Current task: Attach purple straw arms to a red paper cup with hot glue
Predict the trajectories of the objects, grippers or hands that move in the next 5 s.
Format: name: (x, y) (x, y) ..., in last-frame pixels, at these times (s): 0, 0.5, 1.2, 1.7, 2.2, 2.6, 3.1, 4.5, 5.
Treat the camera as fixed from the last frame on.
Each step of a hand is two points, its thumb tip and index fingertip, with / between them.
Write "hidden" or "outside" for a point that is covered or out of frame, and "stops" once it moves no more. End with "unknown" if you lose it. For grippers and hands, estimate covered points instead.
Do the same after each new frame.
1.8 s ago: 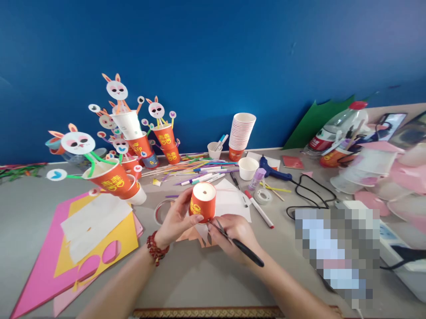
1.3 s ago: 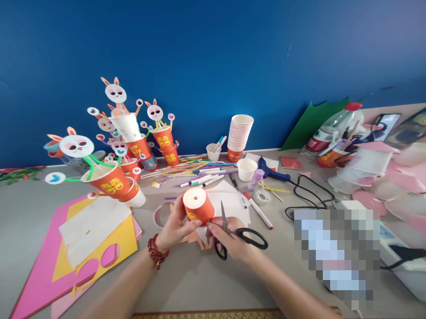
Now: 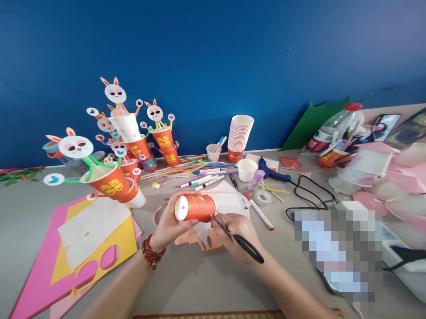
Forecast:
red paper cup: (196, 208) (195, 209) (189, 214) (189, 214) (190, 215) (191, 215) (189, 220) (187, 212) (190, 216)
black-handled scissors: (232, 237) (233, 231) (233, 227) (230, 230) (228, 235) (229, 244) (229, 230) (234, 233) (230, 236)
left hand: (199, 220)/(194, 194) (199, 222)/(192, 196) (201, 228)/(185, 202) (202, 227)/(188, 202) (200, 225)/(189, 200) (199, 225)/(192, 201) (203, 231)/(188, 205) (187, 207)/(194, 203) (193, 219)/(191, 198)
right hand: (215, 220)/(218, 235) (215, 219)/(217, 237) (213, 216)/(210, 234) (210, 218)/(209, 234) (209, 224)/(213, 245) (210, 228)/(213, 243) (208, 220)/(209, 238) (213, 227)/(216, 247) (209, 228)/(210, 247)

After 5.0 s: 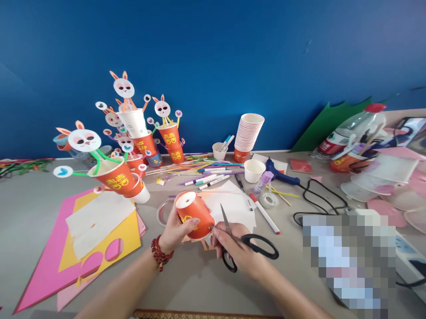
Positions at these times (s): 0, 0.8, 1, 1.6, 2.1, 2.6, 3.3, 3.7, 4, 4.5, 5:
red paper cup: (195, 215) (198, 222) (198, 222) (195, 212) (197, 213) (207, 218) (211, 224) (210, 221) (209, 215) (207, 213) (210, 217)
black-handled scissors: (236, 238) (236, 266) (237, 267) (246, 233) (237, 242) (247, 233) (250, 220) (255, 229) (252, 229) (251, 235) (247, 240)
left hand: (198, 219)/(196, 196) (207, 220)/(204, 205) (208, 218)/(205, 203) (193, 196)/(205, 205) (196, 200)/(206, 207) (200, 203)/(206, 200) (205, 222)/(214, 203) (207, 224)/(209, 200) (211, 228)/(207, 198) (209, 222)/(206, 198) (211, 224)/(206, 196)
right hand: (214, 228)/(215, 248) (213, 243)/(217, 250) (213, 245)/(218, 249) (225, 219)/(227, 237) (210, 233)/(214, 236) (226, 214)/(228, 223) (229, 204)/(231, 216) (233, 208)/(231, 220) (231, 209)/(231, 223) (228, 218)/(226, 230) (225, 222)/(219, 230)

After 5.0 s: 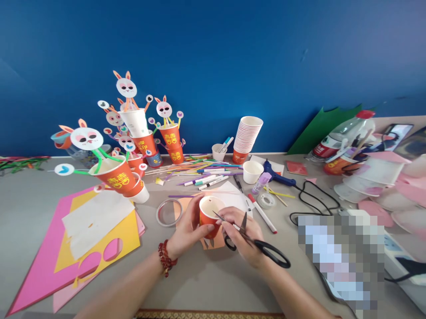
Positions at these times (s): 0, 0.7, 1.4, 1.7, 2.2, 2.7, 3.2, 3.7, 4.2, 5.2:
red paper cup: (210, 216) (209, 222) (209, 222) (207, 220) (206, 222) (205, 223) (204, 226) (203, 218) (203, 217) (206, 210)
black-handled scissors: (248, 237) (247, 243) (246, 243) (244, 244) (244, 243) (247, 248) (246, 248) (240, 240) (240, 241) (244, 235)
left hand: (212, 223)/(207, 195) (206, 220)/(208, 222) (207, 220)/(209, 222) (206, 219)/(206, 223) (206, 221)/(208, 225) (206, 223)/(210, 227) (205, 220)/(206, 226) (205, 220)/(209, 227) (207, 221)/(210, 229) (207, 221)/(212, 223)
right hand: (226, 221)/(220, 229) (225, 229)/(226, 240) (223, 228)/(226, 241) (222, 229)/(226, 241) (221, 230)/(227, 241) (222, 232)/(222, 241) (219, 233)/(220, 240) (219, 223)/(212, 228) (220, 224)/(221, 235) (222, 218)/(222, 232)

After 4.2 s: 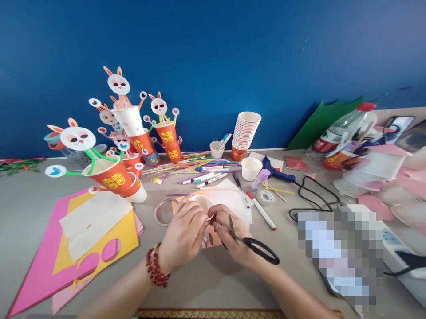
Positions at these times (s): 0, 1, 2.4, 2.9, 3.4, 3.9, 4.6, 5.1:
red paper cup: (200, 215) (204, 209) (212, 198) (210, 200) (196, 203) (198, 207) (196, 211) (198, 213)
left hand: (205, 220)/(208, 228) (205, 220)/(210, 222) (207, 219)/(208, 222) (195, 208)/(191, 193) (198, 215)/(197, 189) (202, 226)/(195, 190) (161, 221)/(192, 197) (196, 216)/(202, 190)

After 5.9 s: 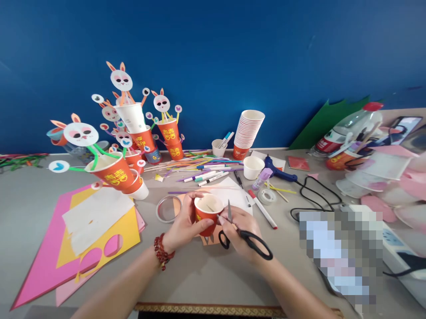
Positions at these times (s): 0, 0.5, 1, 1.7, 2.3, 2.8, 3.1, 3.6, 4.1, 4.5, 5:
red paper cup: (207, 214) (205, 211) (204, 212) (205, 211) (217, 206) (215, 203) (213, 201) (204, 214) (202, 221) (206, 229) (208, 223)
black-handled scissors: (236, 230) (236, 233) (237, 229) (235, 224) (235, 237) (235, 236) (240, 227) (234, 226) (231, 236) (238, 224) (239, 218)
left hand: (212, 220)/(204, 198) (211, 228)/(198, 194) (215, 229)/(204, 195) (215, 231)/(202, 198) (214, 223)/(208, 195) (212, 219)/(207, 192) (211, 218)/(205, 190) (209, 227)/(207, 194) (209, 223)/(209, 199) (188, 195)/(200, 194) (214, 168)/(217, 171)
right hand: (222, 217)/(228, 232) (221, 220)/(220, 233) (221, 217)/(221, 228) (223, 217)/(220, 230) (222, 221)/(224, 233) (223, 222)/(223, 233) (226, 216)/(223, 230) (218, 220)/(219, 233) (217, 223)/(220, 237) (223, 217)/(226, 228) (227, 213)/(225, 224)

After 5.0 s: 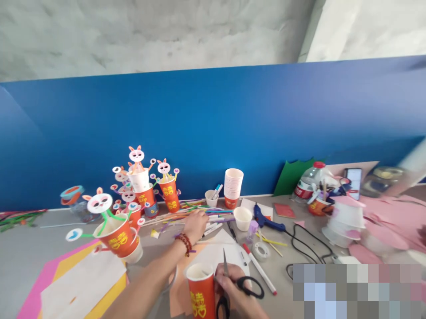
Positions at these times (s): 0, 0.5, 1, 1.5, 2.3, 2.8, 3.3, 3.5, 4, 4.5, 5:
red paper cup: (202, 291) (203, 290) (203, 277) (201, 283) (194, 296) (194, 295) (195, 289) (195, 282) (195, 282) (197, 265) (198, 266)
black-handled scissors: (231, 282) (230, 282) (232, 275) (232, 288) (227, 300) (227, 298) (228, 286) (234, 283) (237, 291) (234, 281) (229, 278)
left hand: (207, 221)/(211, 224) (209, 219)/(208, 213) (201, 230)/(206, 232) (201, 259)/(206, 248) (204, 276)/(208, 259) (203, 278)/(208, 257) (205, 281)/(206, 249) (197, 265)/(198, 241) (195, 264)/(195, 241) (201, 280)/(192, 240) (204, 288)/(195, 239)
right hand: (218, 276)/(219, 291) (217, 274)/(219, 292) (220, 267)/(222, 284) (218, 273)/(220, 288) (214, 286)/(221, 307) (212, 285)/(219, 310) (213, 277)/(213, 298) (221, 272)/(219, 292) (223, 277)/(224, 299) (220, 265)/(216, 257) (221, 268)/(216, 254)

